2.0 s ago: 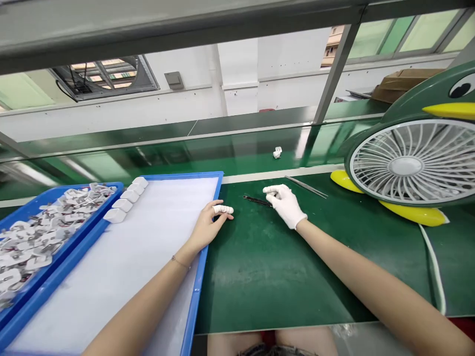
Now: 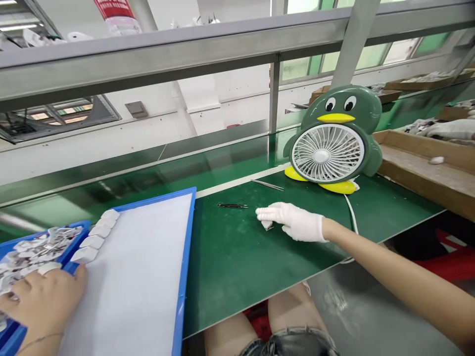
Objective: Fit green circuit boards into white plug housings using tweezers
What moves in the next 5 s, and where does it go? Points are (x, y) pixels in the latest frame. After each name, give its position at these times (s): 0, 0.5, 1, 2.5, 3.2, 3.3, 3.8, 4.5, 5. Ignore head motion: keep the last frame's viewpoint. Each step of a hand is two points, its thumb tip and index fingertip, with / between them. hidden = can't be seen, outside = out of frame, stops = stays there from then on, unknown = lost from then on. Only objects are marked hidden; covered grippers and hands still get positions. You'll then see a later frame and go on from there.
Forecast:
white plug housing: (85, 254) (85, 254) (81, 251) (211, 250) (210, 246) (205, 242) (221, 240) (223, 248) (219, 249)
green circuit board with wired white plug cap: (267, 222) (268, 201) (253, 201) (229, 245) (225, 235) (219, 229) (221, 224) (222, 238) (229, 244)
right hand: (286, 224)/(258, 223) (271, 199)/(262, 196) (252, 191)/(244, 196) (228, 245)/(215, 235) (224, 246)/(226, 206) (222, 253)/(221, 216) (224, 246)/(225, 223) (226, 255)/(222, 239) (229, 248)/(219, 233)

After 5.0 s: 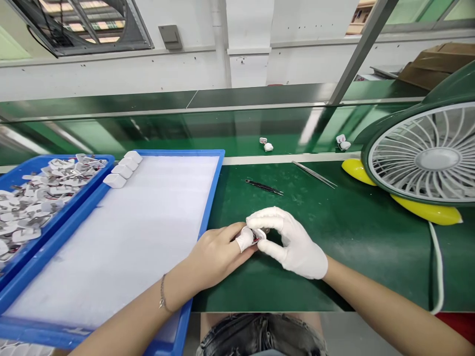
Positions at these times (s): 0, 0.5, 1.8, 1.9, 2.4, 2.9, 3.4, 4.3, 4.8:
black tweezers: (264, 187) (264, 187) (264, 187) (264, 187) (261, 185) (301, 182) (293, 199) (291, 241) (290, 246)
white plug housing: (247, 238) (243, 231) (245, 234) (245, 234) (258, 245) (248, 233) (247, 231) (246, 235) (246, 235)
green circuit board with wired white plug cap: (258, 234) (260, 228) (261, 238) (261, 239) (270, 260) (260, 238) (259, 237) (258, 242) (258, 245)
left hand: (252, 246)/(252, 240) (248, 240)/(244, 224) (249, 246)/(252, 224) (249, 246)/(244, 211) (260, 254)/(263, 235) (255, 242)/(250, 224) (254, 241)/(250, 223) (253, 244)/(251, 223) (255, 247)/(252, 226)
right hand: (261, 243)/(254, 223) (263, 237)/(259, 220) (264, 248)/(260, 229) (265, 252)/(262, 234) (274, 195)/(270, 187) (283, 193)/(283, 191) (269, 206)/(263, 207) (267, 233)/(250, 228) (265, 238)/(246, 231)

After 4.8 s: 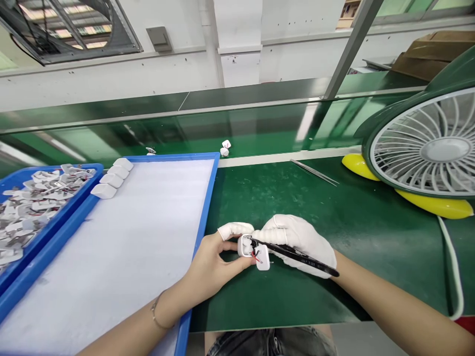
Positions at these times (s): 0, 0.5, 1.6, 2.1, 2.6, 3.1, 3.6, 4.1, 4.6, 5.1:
black tweezers: (295, 256) (296, 258) (299, 252) (296, 247) (304, 284) (309, 279) (317, 262) (311, 279) (302, 291) (301, 289)
white plug housing: (246, 245) (246, 247) (233, 238) (236, 241) (228, 234) (237, 237) (237, 238) (234, 241) (236, 240) (238, 238)
green circuit board with wired white plug cap: (260, 255) (262, 257) (248, 230) (249, 235) (247, 230) (246, 232) (244, 230) (241, 231) (244, 240) (246, 240)
left hand: (257, 258)/(253, 234) (258, 260)/(253, 236) (236, 241)/(236, 227) (237, 243)/(240, 232) (237, 238)/(228, 226) (244, 245)/(237, 231) (244, 250)/(248, 236) (238, 253)/(248, 244) (239, 244)/(244, 231) (240, 243)/(245, 228)
right hand: (267, 246)/(246, 240) (271, 242)/(251, 243) (270, 266)/(251, 267) (264, 255)/(253, 249) (268, 279)/(253, 282) (275, 279)/(252, 275) (285, 265)/(265, 251) (271, 278)/(250, 261) (265, 271)/(252, 252) (265, 271)/(250, 257)

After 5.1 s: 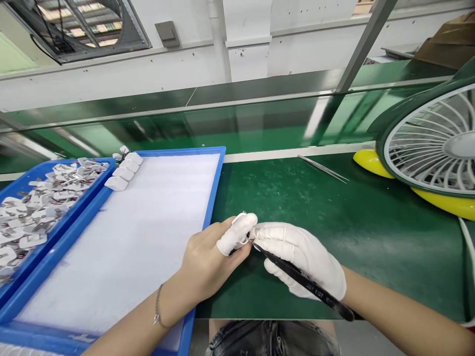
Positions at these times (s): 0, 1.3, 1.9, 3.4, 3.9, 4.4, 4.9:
black tweezers: (304, 282) (327, 263) (323, 254) (335, 227) (327, 256) (313, 247) (311, 202)
white plug housing: (242, 230) (244, 235) (245, 234) (247, 249) (249, 237) (251, 238) (240, 227)
green circuit board with wired white plug cap: (250, 232) (255, 231) (255, 229) (265, 264) (266, 238) (267, 237) (255, 219)
left hand: (244, 236)/(249, 221) (245, 244)/(259, 236) (241, 241)/(259, 233) (243, 251)/(253, 228) (243, 240)/(248, 221) (245, 240)/(251, 225) (248, 234)/(242, 217)
right hand: (268, 263)/(254, 249) (281, 261)/(271, 256) (278, 253)/(271, 256) (298, 236)/(285, 248) (274, 257)/(263, 261) (266, 251)/(262, 263) (286, 206)/(286, 229)

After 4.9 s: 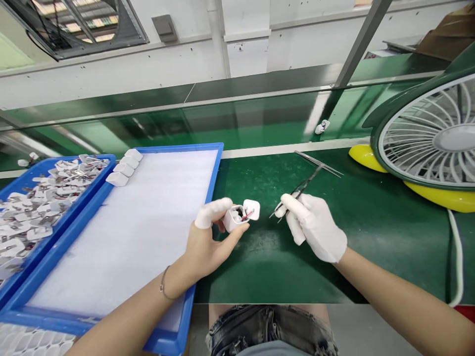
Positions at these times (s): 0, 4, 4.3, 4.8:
black tweezers: (298, 192) (268, 220) stops
white plug housing: (117, 178) (198, 211) (229, 203) (240, 216)
green circuit board with wired white plug cap: (322, 127) (295, 176) (285, 204) (279, 209)
left hand: (243, 225)/(237, 209) (208, 226)/(204, 198) (242, 216)/(227, 188) (245, 226)/(244, 207)
right hand: (278, 198)/(279, 220) (294, 158)/(284, 163) (284, 181)/(279, 172) (274, 202)/(265, 182)

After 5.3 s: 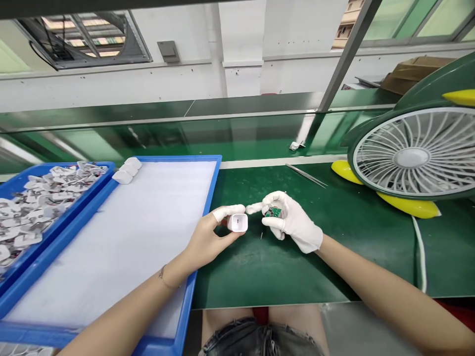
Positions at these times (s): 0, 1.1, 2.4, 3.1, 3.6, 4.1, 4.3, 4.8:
white plug housing: (238, 222) (240, 227) (243, 232) hidden hidden (246, 219) (243, 229) (246, 236)
green circuit board with wired white plug cap: (274, 212) (261, 222) (265, 228) (258, 228) (253, 214) (248, 198) (244, 209) (247, 221)
right hand: (261, 219)/(264, 204) (259, 229)/(258, 212) (257, 232)/(250, 204) (257, 237)/(241, 205) (257, 221)/(257, 182) (239, 239)/(238, 204) (240, 243)/(238, 214) (250, 241)/(247, 224)

